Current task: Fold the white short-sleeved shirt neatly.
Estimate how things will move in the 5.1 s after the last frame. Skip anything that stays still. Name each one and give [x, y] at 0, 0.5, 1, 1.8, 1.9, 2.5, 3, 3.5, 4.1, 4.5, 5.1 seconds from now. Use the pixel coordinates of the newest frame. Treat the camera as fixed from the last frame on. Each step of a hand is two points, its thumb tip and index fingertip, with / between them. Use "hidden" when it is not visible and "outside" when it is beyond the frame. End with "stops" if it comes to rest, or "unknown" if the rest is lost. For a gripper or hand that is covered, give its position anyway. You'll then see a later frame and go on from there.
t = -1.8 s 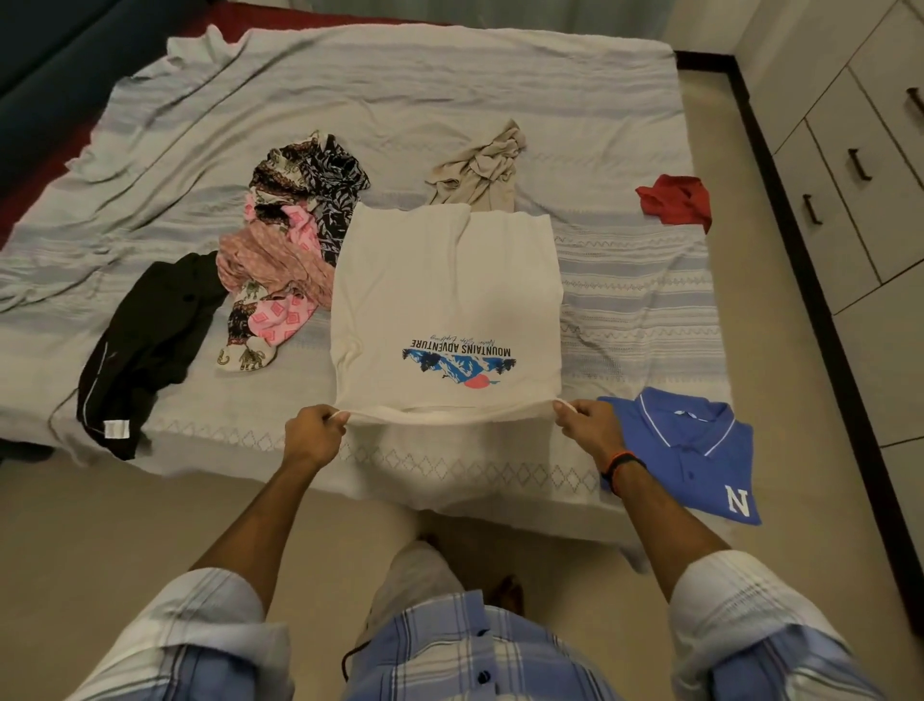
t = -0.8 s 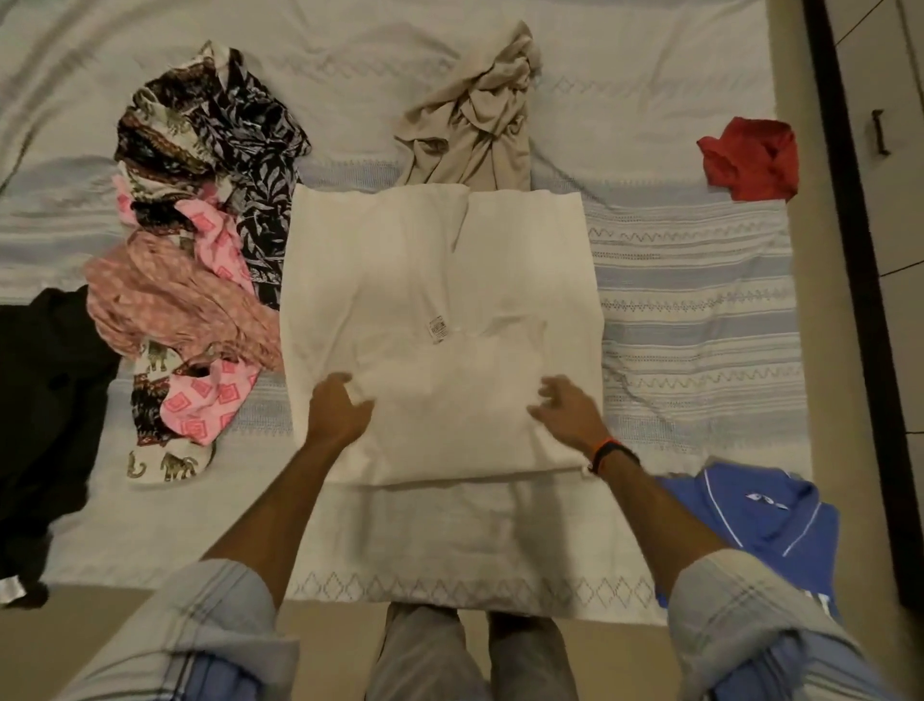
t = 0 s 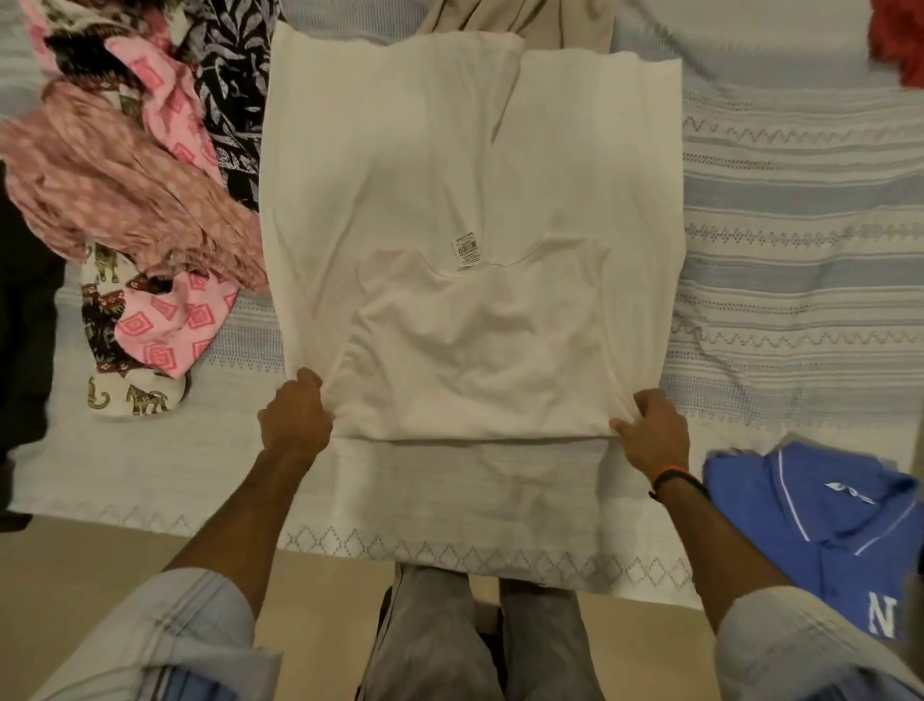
white short-sleeved shirt: [471, 246] [472, 248] [475, 248] [476, 248] [476, 247] [474, 244] [470, 239] [469, 248] [466, 261] [467, 261] [508, 494]
left hand: [330, 416]/[312, 393] [327, 419]/[315, 407] [291, 427]/[289, 414] [301, 432]/[285, 408] [323, 401]/[304, 368] [349, 234]/[328, 242] [408, 327]/[411, 305] [360, 420]/[342, 403] [319, 387]/[303, 409] [315, 400]/[307, 415] [284, 535]/[274, 533]
right hand: [613, 423]/[632, 411] [620, 417]/[629, 432] [636, 413]/[650, 424] [655, 430]/[663, 416] [633, 404]/[649, 380] [597, 247]/[618, 251] [527, 336]/[529, 310] [570, 432]/[589, 405] [631, 394]/[635, 409] [642, 409]/[652, 423] [714, 543]/[726, 555]

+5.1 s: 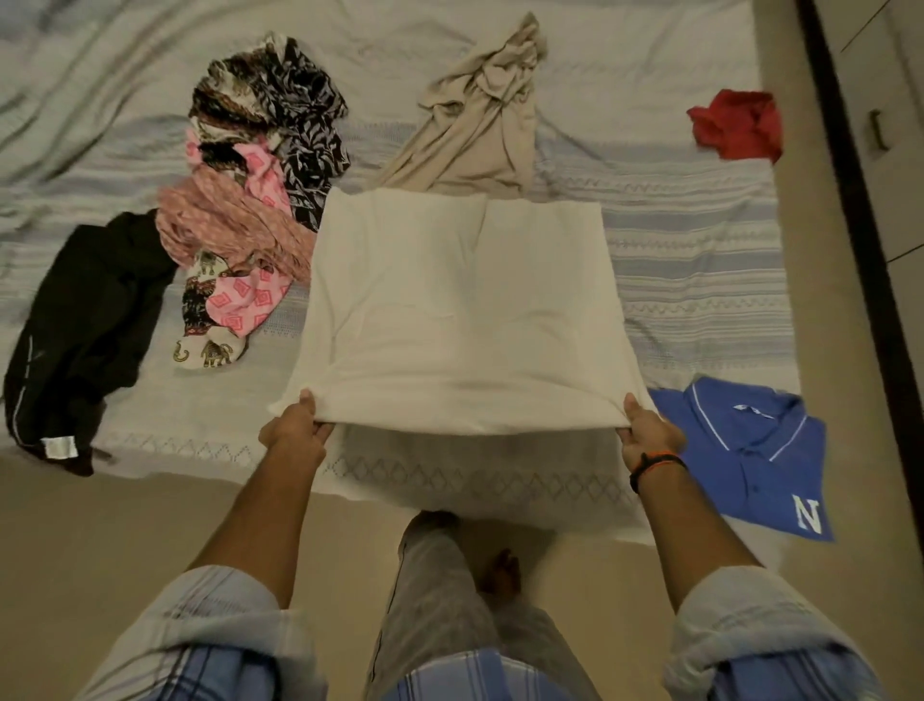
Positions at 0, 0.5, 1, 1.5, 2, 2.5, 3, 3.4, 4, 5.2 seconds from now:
white short-sleeved shirt: [463, 315] [471, 329] [465, 258] [460, 239] [461, 231] [461, 231] [475, 231] [480, 234] [476, 255] [476, 255]
left hand: [317, 394]/[308, 406] [321, 400]/[311, 411] [329, 274]/[326, 278] [340, 211]/[336, 206] [442, 287]/[414, 234] [499, 254]/[506, 224] [565, 218]/[559, 216] [560, 208]/[557, 211] [569, 277]/[562, 227] [351, 232]/[342, 219]
right hand: [622, 398]/[630, 401] [635, 397]/[643, 405] [608, 274]/[620, 278] [592, 220]/[610, 231] [487, 268]/[513, 238] [566, 242]/[593, 227] [597, 222]/[600, 219] [607, 217]/[616, 223] [583, 248]/[600, 223] [412, 240]/[414, 230]

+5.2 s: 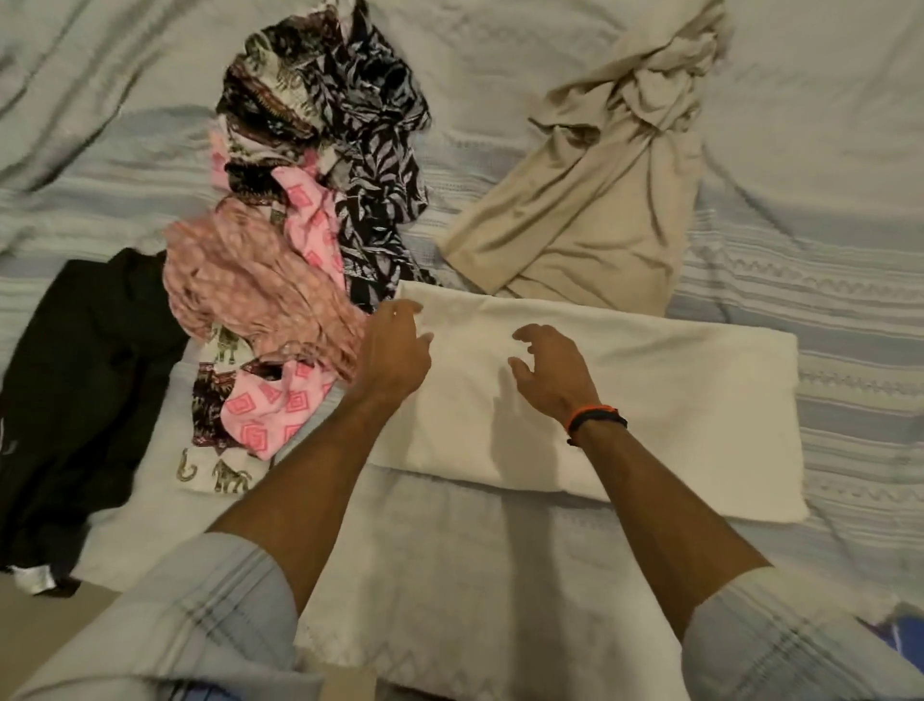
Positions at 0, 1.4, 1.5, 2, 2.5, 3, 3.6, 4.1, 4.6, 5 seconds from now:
white short-sleeved shirt: [606, 397] [581, 381] [583, 378] [587, 365] [561, 416] [651, 422] [676, 407] [703, 421] [688, 413] [688, 413]
left hand: [428, 337]/[415, 311] [400, 402]/[358, 387] [404, 413]/[362, 396] [387, 447]/[369, 445] [390, 462]/[382, 457] [602, 498]/[603, 479] [739, 504]/[741, 492] [850, 533]/[838, 513] [709, 422]/[679, 328] [677, 425]/[665, 332]
right hand: [514, 360]/[517, 337] [418, 326]/[422, 280] [417, 327]/[427, 282] [423, 324]/[380, 292] [454, 314]/[435, 303] [652, 318]/[614, 319] [762, 344]/[726, 339] [851, 376]/[814, 362] [728, 414]/[769, 354] [719, 398]/[754, 346]

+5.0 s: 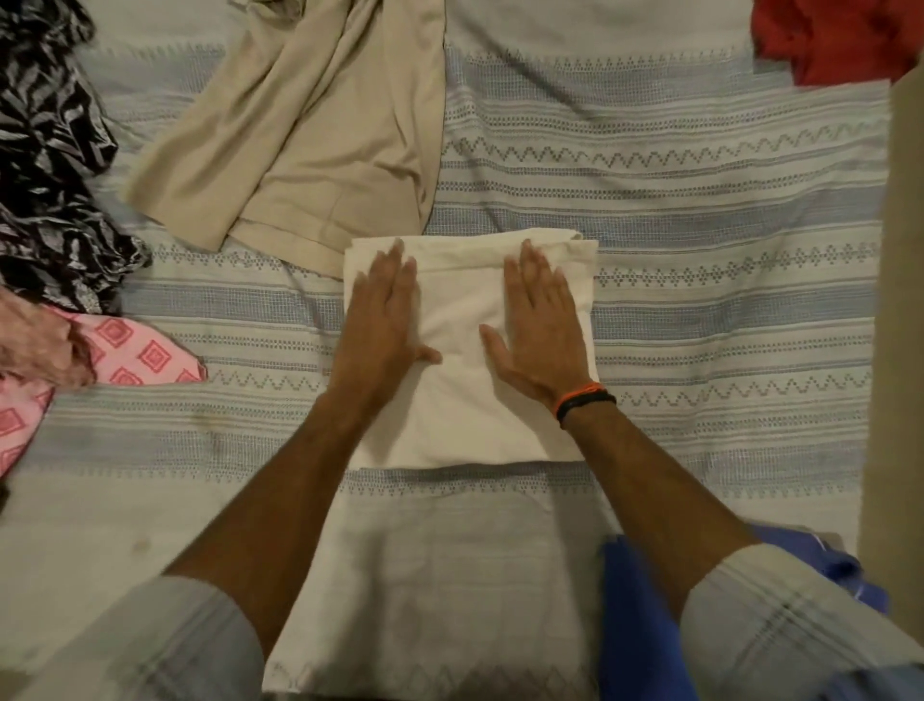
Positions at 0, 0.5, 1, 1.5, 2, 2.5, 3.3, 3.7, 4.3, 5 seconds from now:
white short-sleeved shirt: [465, 347] [465, 347] [469, 347] [467, 348] [498, 390] [697, 561] outside outside outside outside
left hand: [443, 366]/[403, 260] [473, 436]/[410, 321] [398, 433]/[341, 396] [396, 392]/[376, 372] [411, 437]/[396, 373] [605, 612]/[575, 510] outside outside outside outside
right hand: [482, 327]/[515, 257] [464, 382]/[513, 302] [530, 418]/[597, 384] [511, 380]/[540, 355] [571, 418]/[582, 381] [810, 632]/[819, 576] outside outside outside outside

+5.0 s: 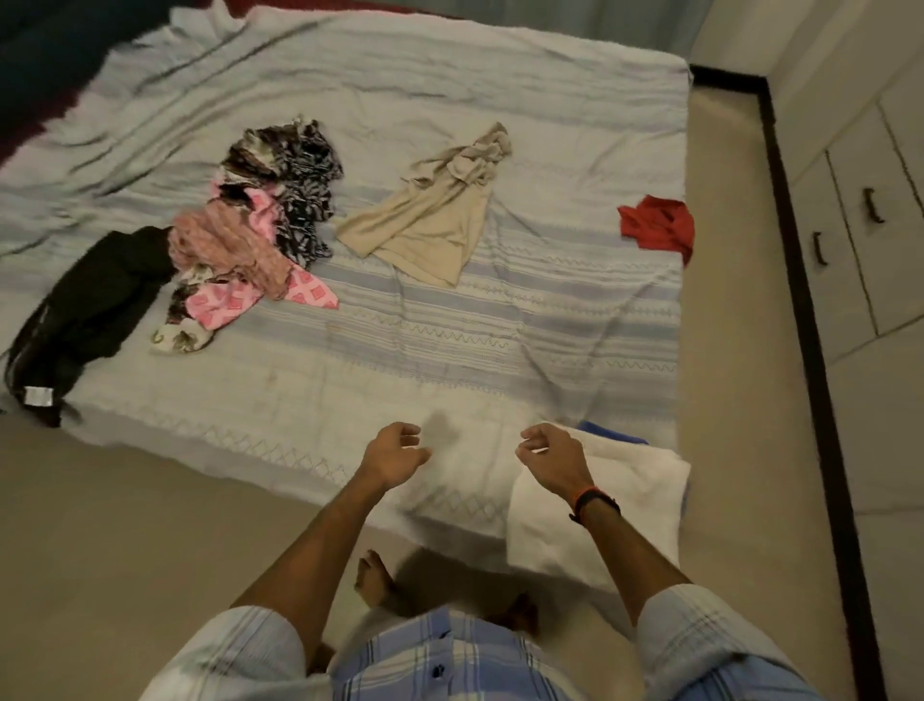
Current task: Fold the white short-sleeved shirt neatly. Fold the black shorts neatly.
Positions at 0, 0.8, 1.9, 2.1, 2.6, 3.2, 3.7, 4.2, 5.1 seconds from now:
black shorts: [87, 306] [87, 306] [77, 286] [52, 288] [45, 243] [151, 181] [242, 154] [294, 123] [314, 130]
left hand: [429, 450]/[416, 433] [135, 368]/[132, 366] [63, 353]/[62, 351] [62, 348]/[55, 337] outside [117, 39]/[98, 29] [207, 81]/[200, 70] outside outside
right hand: [521, 450]/[524, 441] [221, 325]/[221, 320] [92, 317]/[101, 317] [51, 286]/[58, 295] [5, 157]/outside [135, 70]/[145, 50] [253, 25]/[227, 4] [434, 22]/[414, 10] [431, 12]/[443, 3]

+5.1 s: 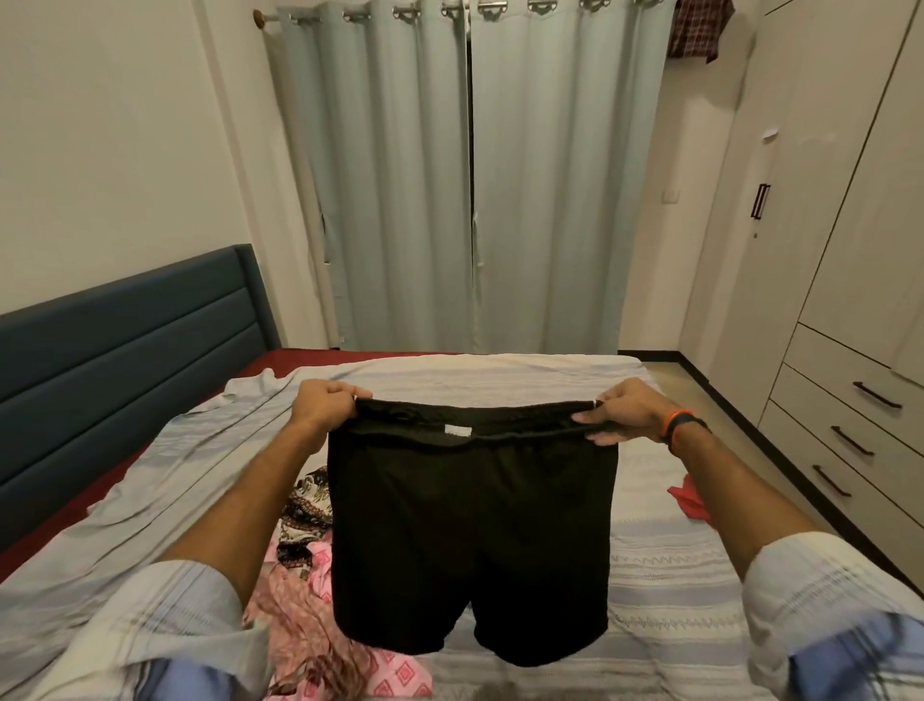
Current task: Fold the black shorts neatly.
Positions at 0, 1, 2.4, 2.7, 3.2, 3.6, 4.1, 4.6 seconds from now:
black shorts: [472, 523] [460, 485] [459, 496] [467, 512] [464, 546] [483, 521] [466, 574] [473, 482]
left hand: [349, 411]/[369, 399] [375, 396]/[363, 389] [451, 440]/[471, 403] [447, 448]/[409, 425] [457, 454]/[453, 445] [449, 486]/[437, 491] [437, 471]/[426, 467] [428, 499]/[431, 488]
right hand: [581, 424]/[595, 420] [568, 398]/[579, 401] [450, 412]/[458, 396] [477, 394]/[466, 382] [541, 434]/[528, 423] [535, 460]/[547, 471] [513, 440]/[514, 451] [517, 472]/[517, 471]

